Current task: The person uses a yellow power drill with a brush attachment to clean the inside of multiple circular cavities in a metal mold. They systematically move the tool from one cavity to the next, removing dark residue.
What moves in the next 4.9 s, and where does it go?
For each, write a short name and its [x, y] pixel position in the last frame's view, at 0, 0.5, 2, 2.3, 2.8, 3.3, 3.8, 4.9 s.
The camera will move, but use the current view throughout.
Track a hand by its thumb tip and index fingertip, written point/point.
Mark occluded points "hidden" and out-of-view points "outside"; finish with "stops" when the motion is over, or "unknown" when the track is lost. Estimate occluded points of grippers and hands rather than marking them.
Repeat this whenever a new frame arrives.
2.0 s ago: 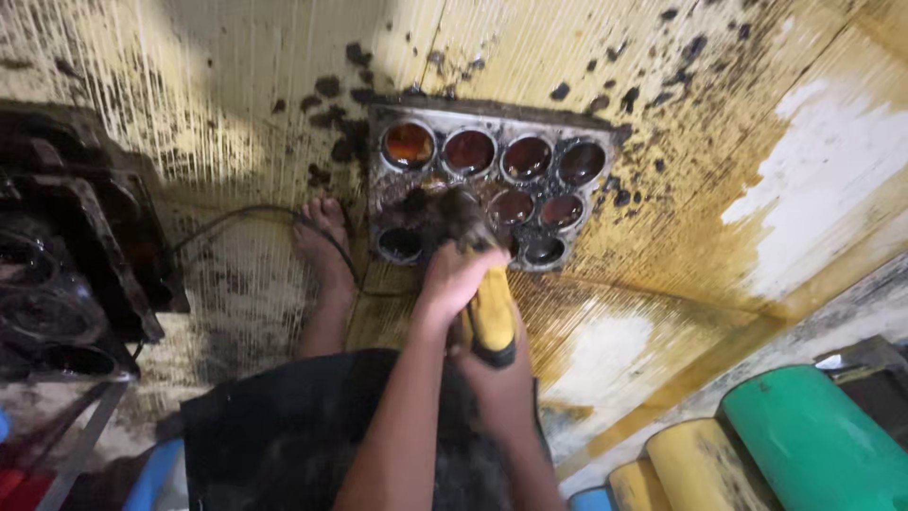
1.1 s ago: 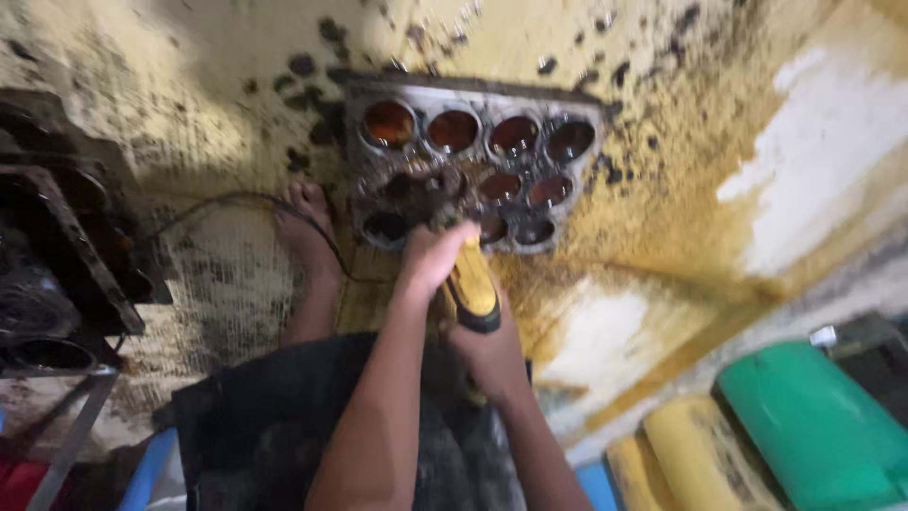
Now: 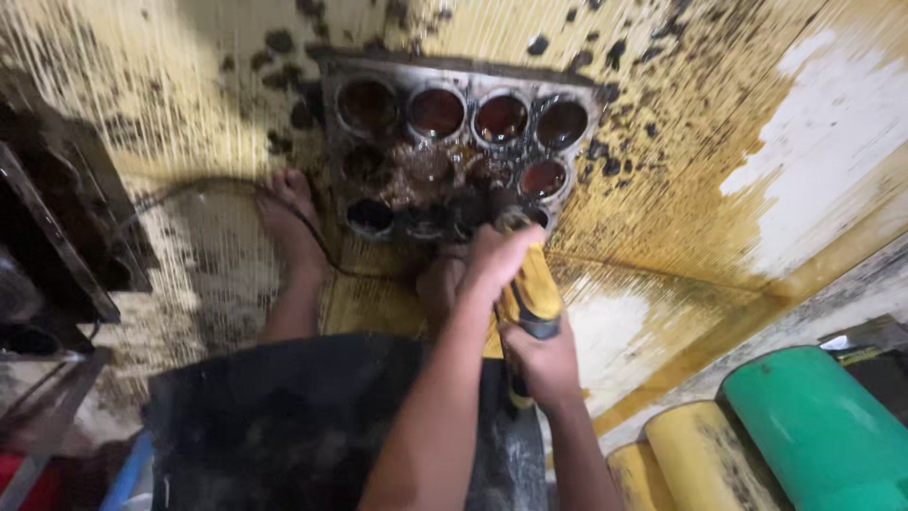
yellow power drill: [531, 284] [515, 275] [511, 274] [513, 259] [510, 276] [566, 283] [555, 278] [575, 288]
left hand: [539, 243]/[519, 253] [528, 220]/[516, 236] [523, 223]/[504, 237] [521, 220]/[504, 235] [512, 235]/[499, 248] [565, 235]/[551, 241] [570, 225]/[555, 237] [574, 237]/[557, 249]
right hand: [501, 340]/[517, 296] [489, 321]/[507, 276] [478, 306]/[482, 287] [481, 308]/[490, 288] [485, 335]/[507, 274] [542, 331]/[565, 276] [535, 317]/[547, 292] [541, 328]/[550, 308]

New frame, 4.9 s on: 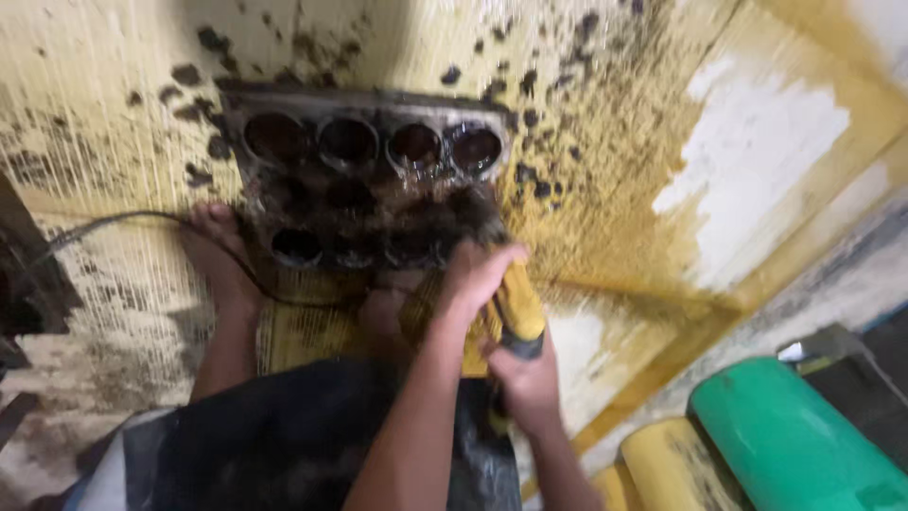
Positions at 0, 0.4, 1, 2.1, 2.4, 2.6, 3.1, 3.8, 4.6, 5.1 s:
yellow power drill: [516, 298] [503, 284] [518, 305] [542, 238] [551, 229] [556, 235] [549, 236] [487, 232] stops
left hand: [512, 248]/[499, 261] [513, 241]/[501, 255] [517, 233]/[502, 244] [537, 167]/[528, 181] [542, 173]/[528, 195] [551, 163]/[528, 182] [550, 173]/[537, 194] [483, 168]/[478, 188] [479, 168]/[478, 186] [491, 178]/[477, 204]
right hand: [484, 341]/[494, 320] [477, 323]/[483, 312] [490, 341]/[513, 295] [528, 281]/[549, 241] [528, 288]/[545, 261] [537, 278]/[557, 250] [529, 283]/[556, 249] [468, 289]/[488, 247] [469, 287]/[486, 234] [468, 299]/[491, 270]

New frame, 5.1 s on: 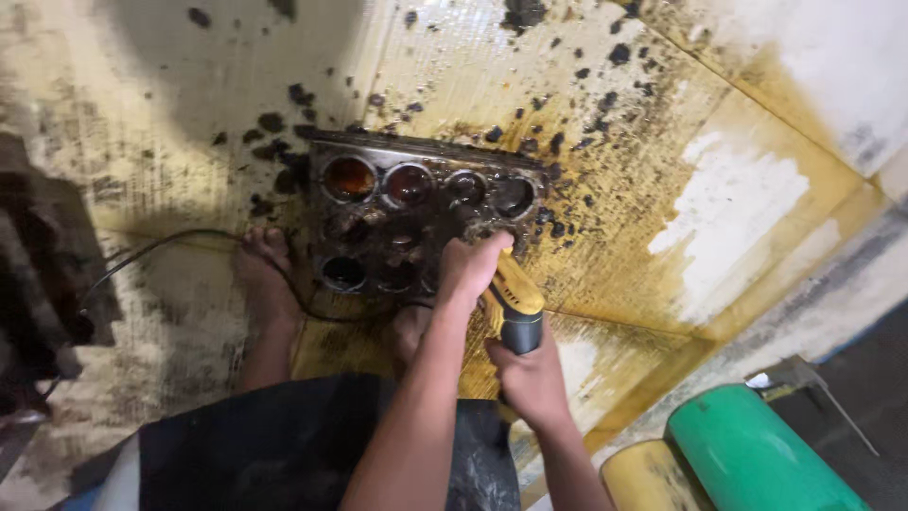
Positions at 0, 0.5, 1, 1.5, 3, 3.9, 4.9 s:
yellow power drill: [512, 290] [501, 283] [454, 292] [443, 278] [447, 279] [373, 275] [383, 274]
left hand: [511, 242]/[494, 261] [502, 225]/[494, 241] [446, 251]/[447, 261] [438, 220]/[442, 233] [455, 236]/[447, 253] [375, 218]/[379, 239] [382, 216]/[384, 235]
right hand: [491, 350]/[510, 323] [485, 331]/[499, 306] [431, 364]/[483, 289] [419, 334]/[448, 261] [419, 337]/[445, 310] [341, 329]/[374, 261] [357, 326]/[376, 292]

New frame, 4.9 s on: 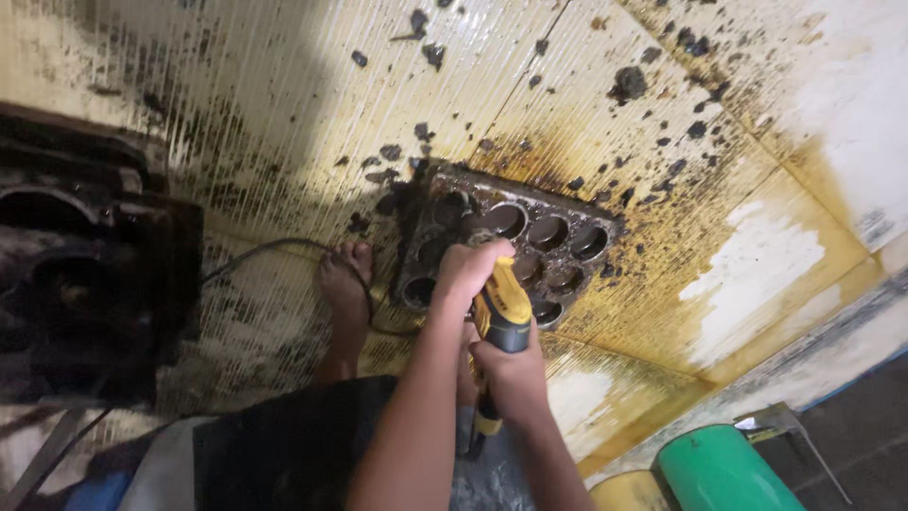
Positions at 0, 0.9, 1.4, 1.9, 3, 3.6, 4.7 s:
yellow power drill: [502, 295] [504, 284] [505, 290] [569, 261] [587, 443] [593, 387] [544, 391]
dark twelve-cavity metal mold: [60, 295] [60, 295] [60, 295] [60, 295] [419, 271] [531, 273] [531, 273]
left hand: [506, 242]/[496, 257] [505, 239]/[495, 254] [506, 253]/[492, 267] [222, 260]/[204, 257] [401, 337]/[396, 330] [609, 351]/[592, 352] [550, 351]/[543, 347]
right hand: [484, 341]/[499, 312] [469, 338]/[475, 313] [475, 357]/[485, 326] [576, 315]/[582, 287] [587, 505]/[585, 475] [582, 438]/[609, 390] [534, 432]/[564, 384]

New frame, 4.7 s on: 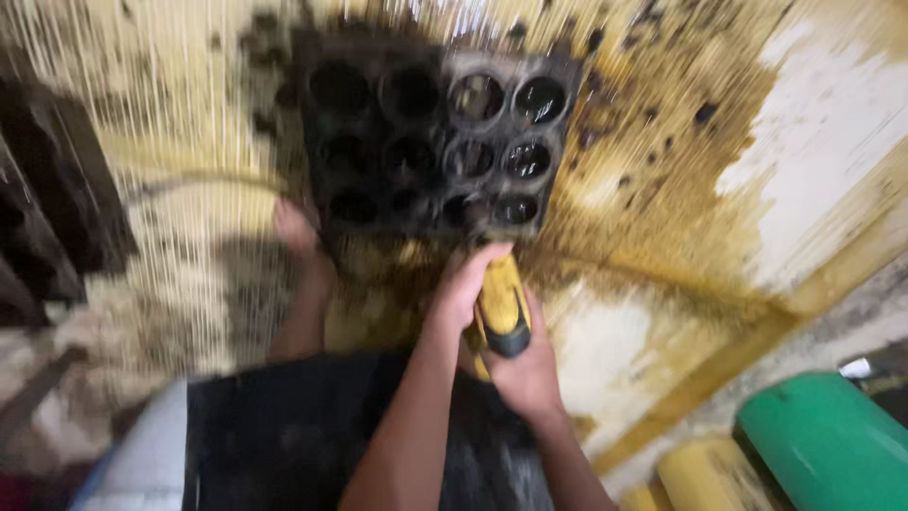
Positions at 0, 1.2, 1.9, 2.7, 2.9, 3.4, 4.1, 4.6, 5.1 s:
yellow power drill: [499, 295] [447, 313] [458, 299] [399, 293] [402, 290] [407, 280] [395, 284] [383, 296] [391, 289]
left hand: [501, 244]/[500, 246] [449, 266]/[457, 273] [460, 246]/[459, 251] [405, 238]/[416, 254] [406, 238]/[412, 247] [409, 233]/[410, 242] [399, 232]/[405, 243] [395, 240]/[403, 246] [404, 241]/[411, 251]
right hand: [483, 345]/[524, 283] [443, 368]/[480, 300] [433, 342]/[463, 277] [370, 340]/[396, 267] [380, 335]/[418, 269] [383, 337]/[411, 268] [377, 336]/[410, 267] [366, 345]/[407, 277] [369, 331]/[411, 268]

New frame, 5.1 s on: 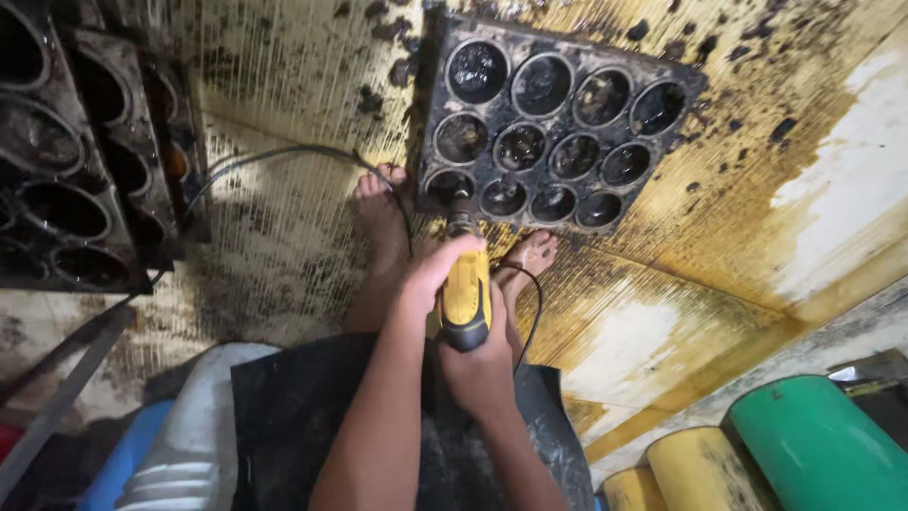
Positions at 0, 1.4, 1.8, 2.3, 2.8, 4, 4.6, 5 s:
yellow power drill: [464, 288] [456, 287] [470, 296] [483, 236] [496, 224] [474, 208] [466, 226] [483, 232]
left hand: [475, 239]/[476, 248] [469, 229]/[468, 237] [474, 231]/[479, 239] [490, 174]/[490, 189] [501, 169]/[497, 186] [484, 168]/[479, 183] [479, 171]/[475, 183] [494, 182]/[482, 198]
right hand: [450, 331]/[495, 272] [444, 336]/[484, 267] [456, 354]/[500, 268] [463, 292]/[512, 216] [471, 286]/[496, 211] [441, 271]/[480, 205] [434, 273]/[470, 194] [447, 295]/[472, 257]

